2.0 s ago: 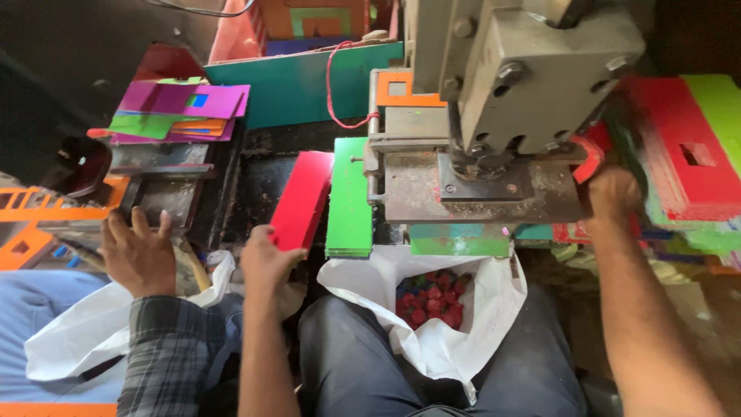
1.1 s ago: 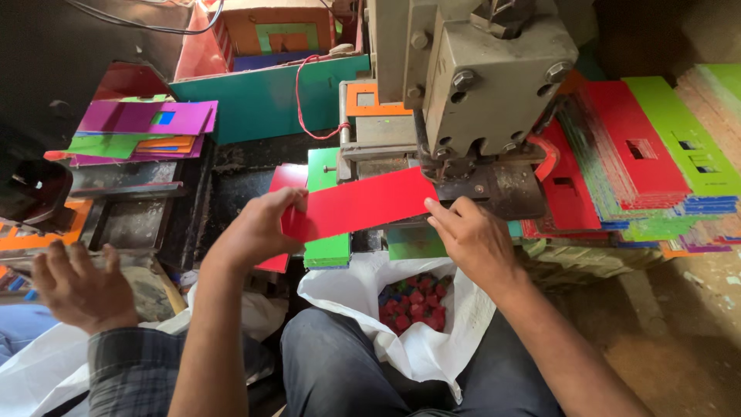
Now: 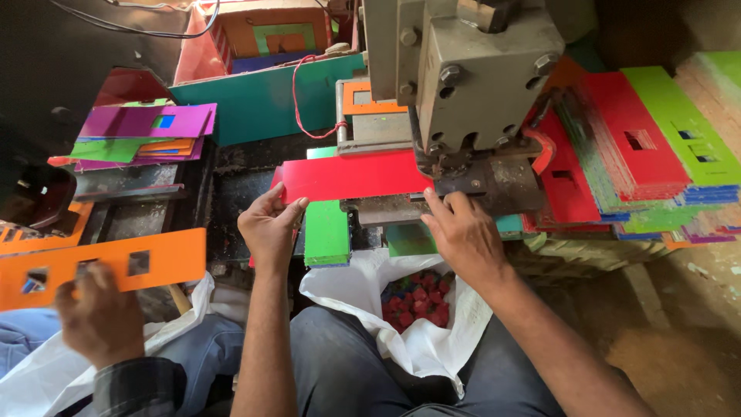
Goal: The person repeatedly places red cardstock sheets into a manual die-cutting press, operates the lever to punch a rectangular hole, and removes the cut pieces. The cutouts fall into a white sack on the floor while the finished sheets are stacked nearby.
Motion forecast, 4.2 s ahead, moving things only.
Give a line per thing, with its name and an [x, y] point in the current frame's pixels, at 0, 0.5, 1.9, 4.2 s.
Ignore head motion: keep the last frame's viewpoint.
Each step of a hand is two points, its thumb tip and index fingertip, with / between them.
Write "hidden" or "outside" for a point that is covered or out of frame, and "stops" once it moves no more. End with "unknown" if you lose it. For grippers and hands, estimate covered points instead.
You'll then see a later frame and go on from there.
red cardstock sheet: [355, 176] [358, 176] [423, 168] [359, 164]
left hand: [304, 199]/[283, 183] [303, 198]/[285, 194] [362, 211]/[341, 178] [357, 197]/[342, 167]
right hand: [423, 221]/[426, 190] [422, 221]/[427, 190] [483, 211]/[498, 180] unknown

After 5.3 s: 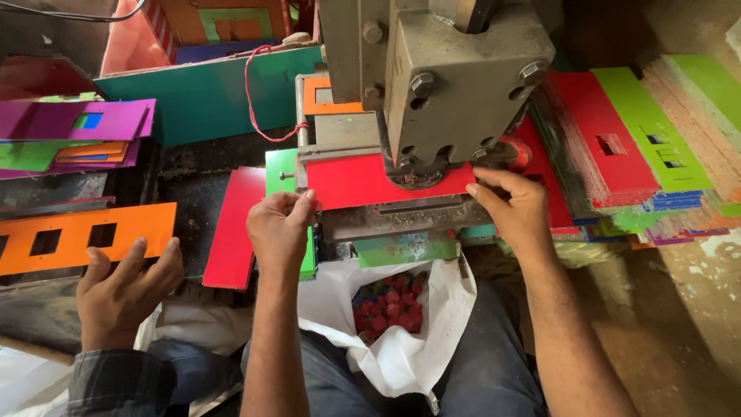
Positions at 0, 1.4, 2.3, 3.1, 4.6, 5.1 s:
red cardstock sheet: [388, 180] [594, 199] [600, 136] stops
red cardstock sheet: [235, 227] [239, 220] [217, 332] [320, 208] [318, 188] [329, 188]
left hand: [312, 192]/[311, 202] [247, 270]/[208, 257] [222, 403]/[171, 384] [255, 263]/[242, 230] [249, 266]/[229, 207] [258, 273]/[238, 205]
right hand: [471, 188]/[475, 172] [561, 282]/[599, 249] [527, 187]/[547, 178] [401, 238]/[396, 213] [391, 237]/[395, 206] [400, 237]/[406, 204]

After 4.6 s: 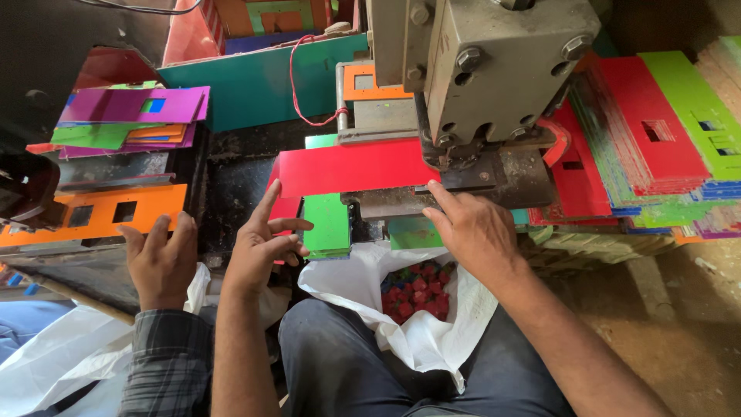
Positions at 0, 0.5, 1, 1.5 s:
red cardstock sheet: [359, 167] [369, 166] [428, 163] [430, 169]
left hand: [293, 238]/[275, 183] [301, 245]/[284, 182] [363, 241]/[344, 172] [372, 230]/[339, 176]
right hand: [427, 215]/[433, 185] [436, 215]/[443, 184] [502, 211]/[507, 178] [475, 234]/[499, 186]

